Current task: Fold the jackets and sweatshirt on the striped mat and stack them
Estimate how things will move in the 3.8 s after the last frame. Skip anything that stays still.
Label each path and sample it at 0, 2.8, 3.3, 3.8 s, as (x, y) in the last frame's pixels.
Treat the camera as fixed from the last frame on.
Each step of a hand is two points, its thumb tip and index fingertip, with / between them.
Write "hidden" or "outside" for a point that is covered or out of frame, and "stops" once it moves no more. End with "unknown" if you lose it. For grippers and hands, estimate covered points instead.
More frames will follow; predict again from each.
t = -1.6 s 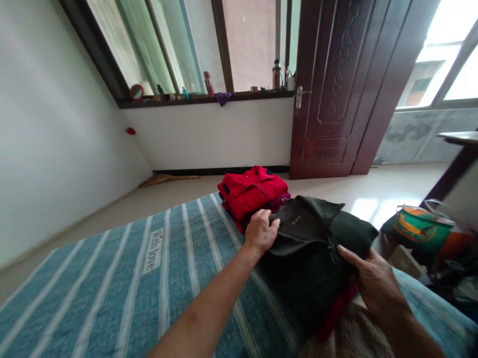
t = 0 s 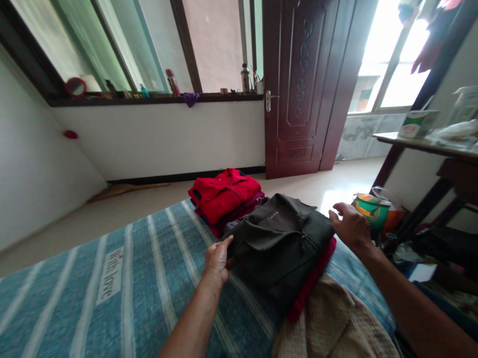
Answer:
dark green folded jacket: (281, 246) hidden hidden (197, 285)

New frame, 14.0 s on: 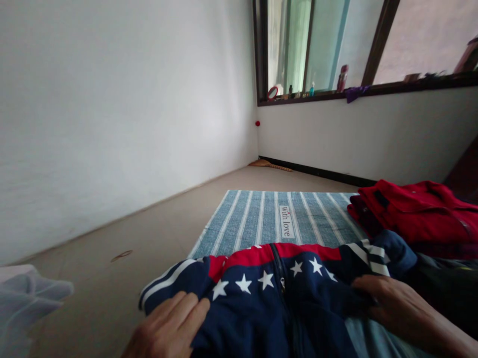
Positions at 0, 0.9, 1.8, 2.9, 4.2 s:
navy, red and grey zip sweatshirt with stars: (273, 303) (288, 267) (290, 269) (277, 299) (291, 319)
left hand: (178, 316)/(208, 292) (231, 217)/(224, 214) (246, 222)/(244, 214) (197, 284)/(218, 264) outside
right hand: (366, 304)/(353, 295) (320, 211)/(326, 213) (306, 214)/(305, 210) (307, 242)/(309, 232) outside

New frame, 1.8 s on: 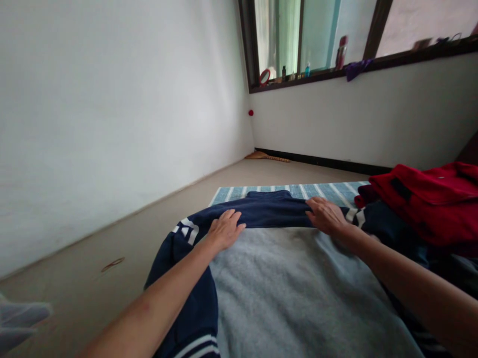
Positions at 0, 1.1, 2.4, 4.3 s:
navy, red and grey zip sweatshirt with stars: (291, 278) (277, 322) outside outside
left hand: (238, 226)/(236, 215) (175, 314)/(204, 282) outside outside
right hand: (308, 212)/(307, 207) (311, 247)/(312, 233) unknown

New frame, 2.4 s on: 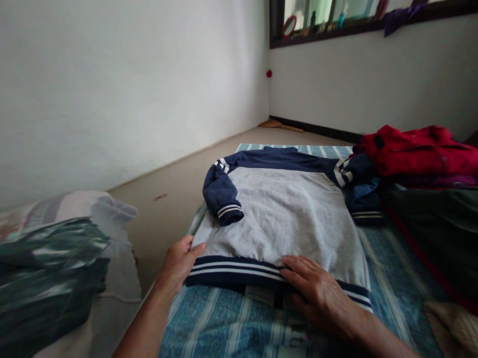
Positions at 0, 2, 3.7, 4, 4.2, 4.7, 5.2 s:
navy, red and grey zip sweatshirt with stars: (280, 212) (277, 211) (275, 213) (273, 212) (271, 210) (271, 205) (271, 206)
left hand: (208, 243)/(204, 242) (262, 259)/(267, 241) unknown
right hand: (296, 290)/(278, 275) (290, 289)/(285, 281) (337, 198)/(337, 202) (337, 201)/(340, 209) (336, 188)/(336, 197) (332, 168)/(333, 170) (336, 180)/(336, 179)

